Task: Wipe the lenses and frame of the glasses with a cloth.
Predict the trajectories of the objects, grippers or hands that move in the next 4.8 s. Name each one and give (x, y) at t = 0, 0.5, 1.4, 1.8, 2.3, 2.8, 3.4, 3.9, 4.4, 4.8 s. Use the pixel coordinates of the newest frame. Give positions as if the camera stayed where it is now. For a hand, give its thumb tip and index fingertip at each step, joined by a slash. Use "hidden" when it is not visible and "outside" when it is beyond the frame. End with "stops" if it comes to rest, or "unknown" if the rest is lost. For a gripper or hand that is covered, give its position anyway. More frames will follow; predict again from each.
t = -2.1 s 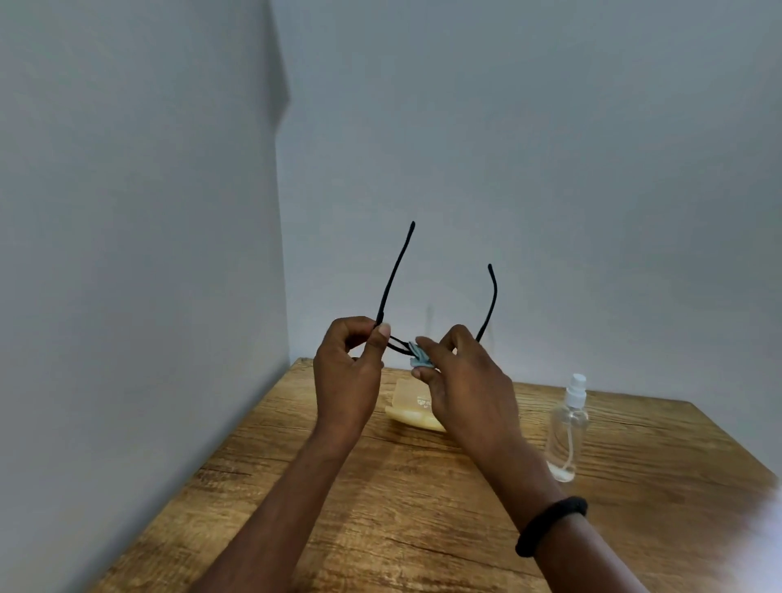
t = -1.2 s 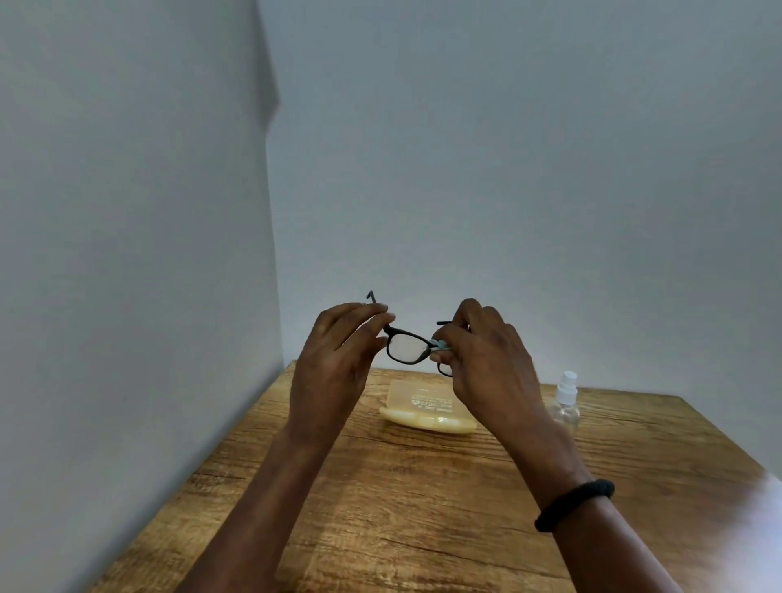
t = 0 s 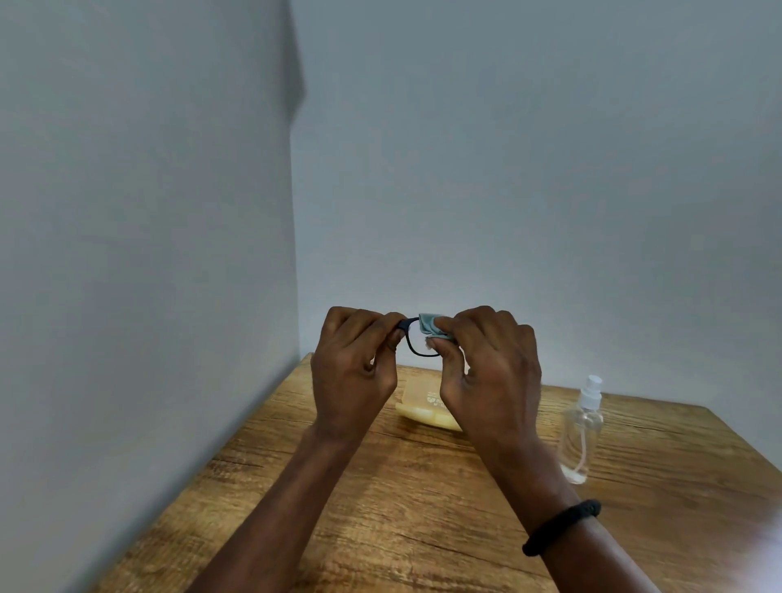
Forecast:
black-framed glasses: (447, 329) (434, 320) (444, 322) (419, 313) (432, 321) (417, 313) (422, 320) (429, 323) (415, 318) (427, 320)
light blue cleaning cloth: (434, 325) (408, 345) (400, 344) (490, 308) (452, 317) (460, 327) (439, 328) (468, 318) (431, 336) (467, 317)
left hand: (391, 325)/(395, 315) (367, 321)/(374, 307) (371, 328)/(384, 310) (353, 313)/(360, 300) (367, 317)/(373, 306) (354, 315)/(361, 302) (365, 310)/(370, 300) (369, 314)/(375, 303) (355, 312)/(362, 297) (365, 314)/(372, 302)
right hand: (445, 336)/(446, 323) (426, 362)/(417, 339) (424, 362)/(405, 337) (489, 316)/(492, 302) (460, 330)/(451, 307) (464, 334)/(458, 319) (446, 342)/(437, 323) (473, 329)/(468, 308) (444, 349)/(438, 333) (475, 332)/(473, 314)

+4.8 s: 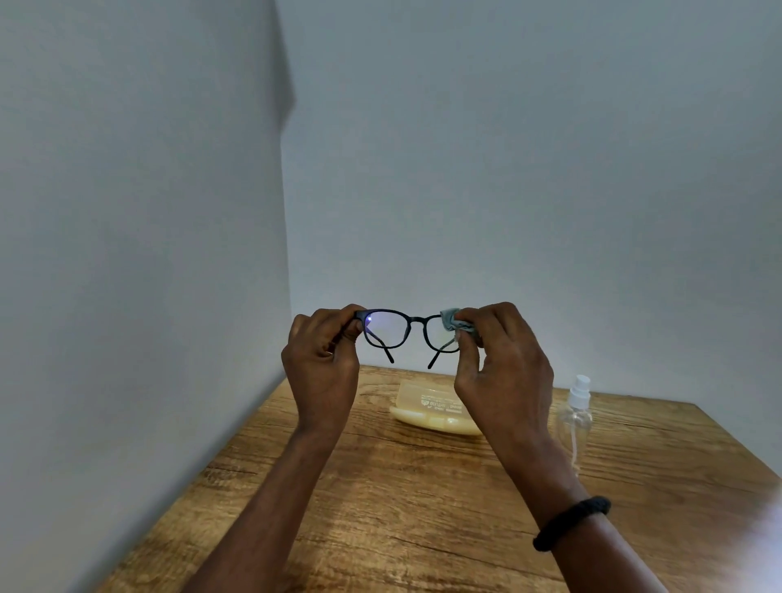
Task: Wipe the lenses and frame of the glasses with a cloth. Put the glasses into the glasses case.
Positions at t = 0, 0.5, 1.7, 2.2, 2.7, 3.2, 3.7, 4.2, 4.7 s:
black-framed glasses: (418, 324) (418, 334) (427, 329) (420, 333) (446, 342) (445, 341) (452, 341) (461, 342) (464, 340)
light blue cleaning cloth: (457, 320) (454, 357) (560, 528) stops
left hand: (356, 319)/(363, 307) (354, 325)/(364, 311) (365, 319)/(369, 308) (361, 321)/(367, 313) (388, 331)/(393, 312) (389, 327)/(390, 314) (401, 327)/(400, 312) (404, 333)/(405, 321) (408, 335)/(410, 320)
right hand: (465, 335)/(463, 317) (456, 366)/(450, 349) (515, 366)/(514, 325) (477, 342)/(470, 328) (517, 349)/(507, 338) (515, 355)/(506, 342) (523, 352)/(512, 338) (536, 348)/(523, 332) (537, 340)/(528, 323)

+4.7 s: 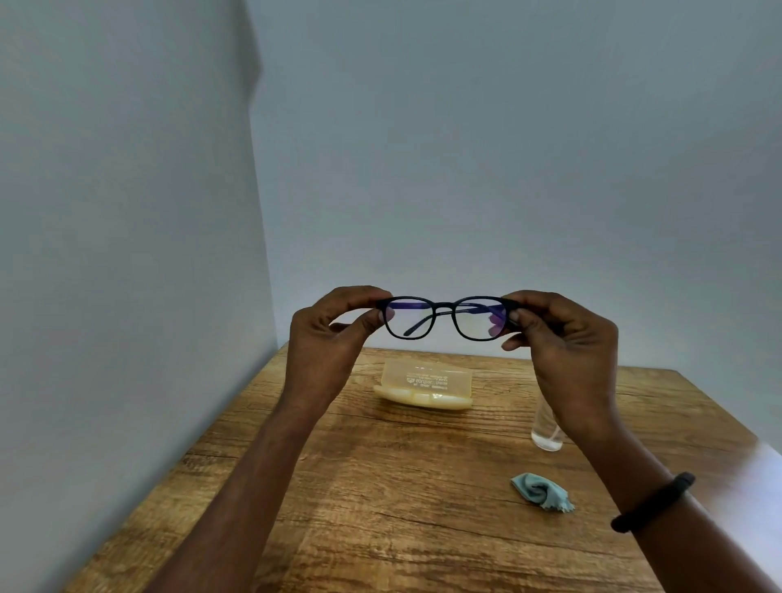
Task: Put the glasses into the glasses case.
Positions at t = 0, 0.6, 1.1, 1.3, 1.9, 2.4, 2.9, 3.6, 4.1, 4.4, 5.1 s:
black-framed glasses: (444, 312) (439, 315) (453, 307) (456, 304) (429, 333) (413, 384) (402, 399) (403, 404) (405, 403) (404, 404) (408, 396)
translucent yellow glasses case: (425, 386) (425, 386) (425, 386) (427, 388) (414, 392) (405, 400) stops
left hand: (386, 309)/(387, 294) (377, 309)/(383, 295) (382, 365)/(379, 358) (389, 389)/(385, 378) (377, 420)/(370, 418) (365, 428)/(352, 380) (368, 428)/(356, 367) (366, 426)/(356, 367) (368, 424)/(358, 370) (370, 424)/(360, 370) (375, 410)/(364, 372)
right hand: (518, 310)/(508, 292) (504, 326)/(494, 310) (519, 322)/(507, 306) (518, 321)/(509, 307) (488, 345)/(477, 338) (467, 390)/(454, 385) (458, 402)/(443, 390) (457, 400)/(447, 400) (458, 397)/(450, 396) (435, 398)/(444, 386) (460, 372)/(457, 376)

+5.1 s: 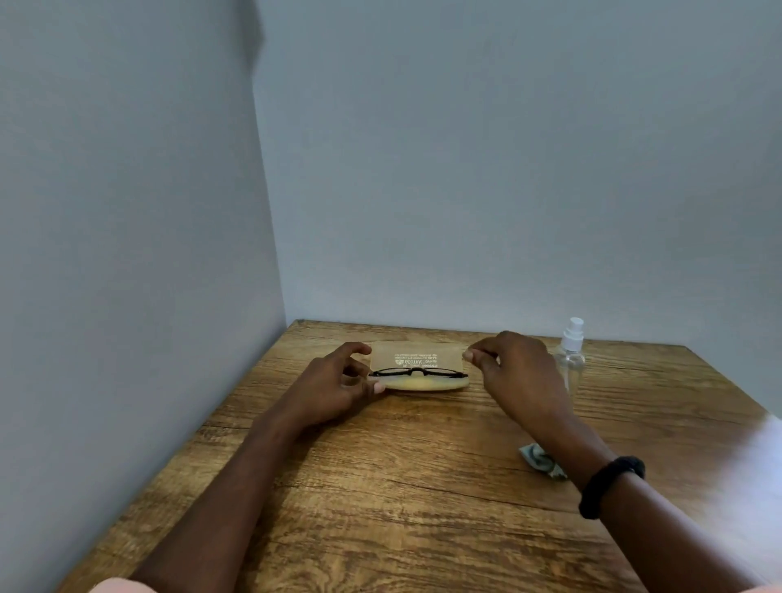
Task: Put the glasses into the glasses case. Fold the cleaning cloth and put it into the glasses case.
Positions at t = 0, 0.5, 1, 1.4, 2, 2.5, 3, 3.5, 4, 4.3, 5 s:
light blue cleaning cloth: (541, 461) (541, 461) (549, 467) (474, 389) (449, 374) (428, 356) (431, 357) (442, 364) (458, 361) (468, 406) (451, 400)
left hand: (385, 383)/(373, 348) (380, 381)/(372, 351) (410, 358)/(409, 349) (459, 378)/(459, 373) (439, 363)/(442, 362) (421, 348)/(426, 352) (422, 352)/(433, 360) (426, 351)/(437, 359) (427, 359)/(438, 364) (445, 356)/(447, 353) (430, 362)/(438, 343)
right hand: (469, 346)/(466, 351) (482, 328)/(479, 339) (535, 453)/(530, 436) (475, 370)/(473, 372) (463, 352)/(459, 355) (439, 383)/(439, 358) (451, 360)/(445, 355) (465, 341)/(455, 353) (493, 324)/(477, 337) (468, 339)/(465, 351) (464, 336)/(463, 350)

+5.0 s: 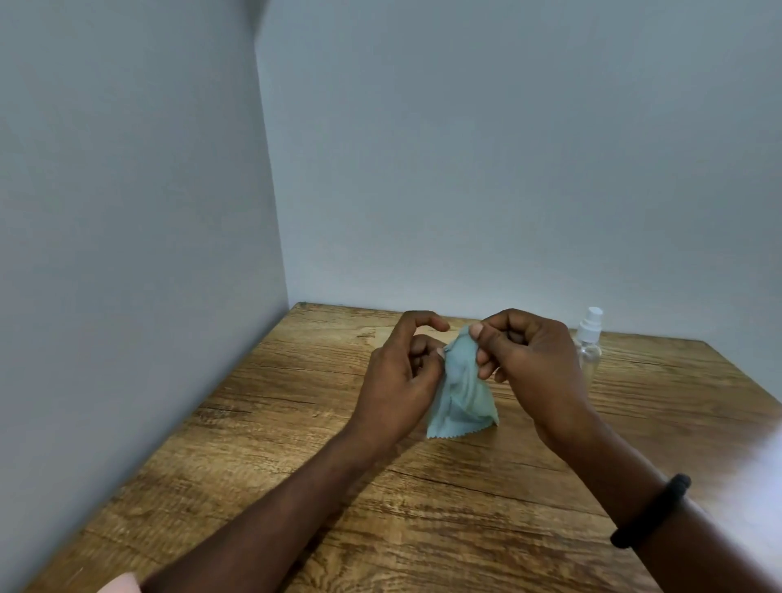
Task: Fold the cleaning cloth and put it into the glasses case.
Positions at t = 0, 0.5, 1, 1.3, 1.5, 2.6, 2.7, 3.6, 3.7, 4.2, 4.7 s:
light blue cleaning cloth: (461, 391) (467, 380) (476, 375) (484, 374) (480, 365) (453, 358) (455, 363) (447, 521) (449, 528) (444, 493) (445, 489)
left hand: (436, 350)/(446, 330) (459, 355)/(446, 330) (429, 348)/(449, 340) (458, 357)/(463, 349) (459, 356)/(457, 332) (395, 302)/(401, 302) (400, 305)/(405, 308) (387, 576)/(401, 555) (390, 592)/(404, 571) (380, 444)/(392, 446) (386, 451)/(395, 449)
right hand: (474, 323)/(473, 338) (490, 312)/(482, 327) (506, 300)/(496, 324) (515, 298)/(507, 320) (529, 290)/(517, 307) (522, 307)/(503, 315) (520, 313)/(503, 321) (547, 551)/(547, 563) (557, 563)/(554, 573) (505, 454)/(511, 468) (499, 453)/(505, 464)

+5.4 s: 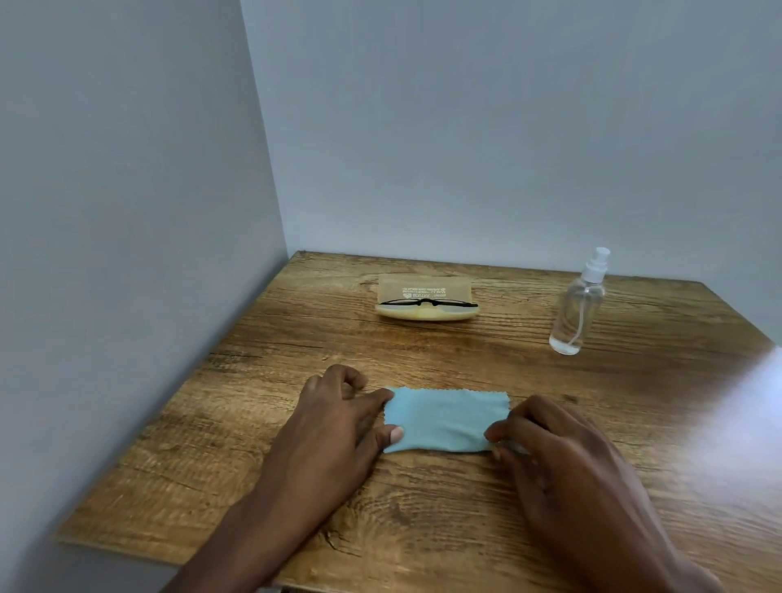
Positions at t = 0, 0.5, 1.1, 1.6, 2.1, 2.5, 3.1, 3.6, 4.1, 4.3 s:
light blue cleaning cloth: (446, 421) (446, 424) (472, 420) (452, 417) (469, 419) (441, 423) (478, 431) (482, 426) (474, 430) (473, 431)
left hand: (402, 422)/(397, 382) (391, 414)/(394, 373) (391, 393)/(397, 392) (396, 383)/(391, 387) (385, 386)/(397, 385) (432, 371)/(438, 355) (508, 387)/(502, 379) (476, 441)/(466, 385) (460, 391)/(455, 367) (458, 406)/(452, 387)
right hand: (500, 463)/(489, 449) (505, 472)/(491, 458) (394, 497)/(391, 474) (401, 424)/(403, 434) (369, 448)/(370, 442) (445, 407)/(452, 421) (520, 435)/(525, 444) (512, 414)/(497, 383) (502, 392)/(485, 374) (480, 404)/(472, 391)

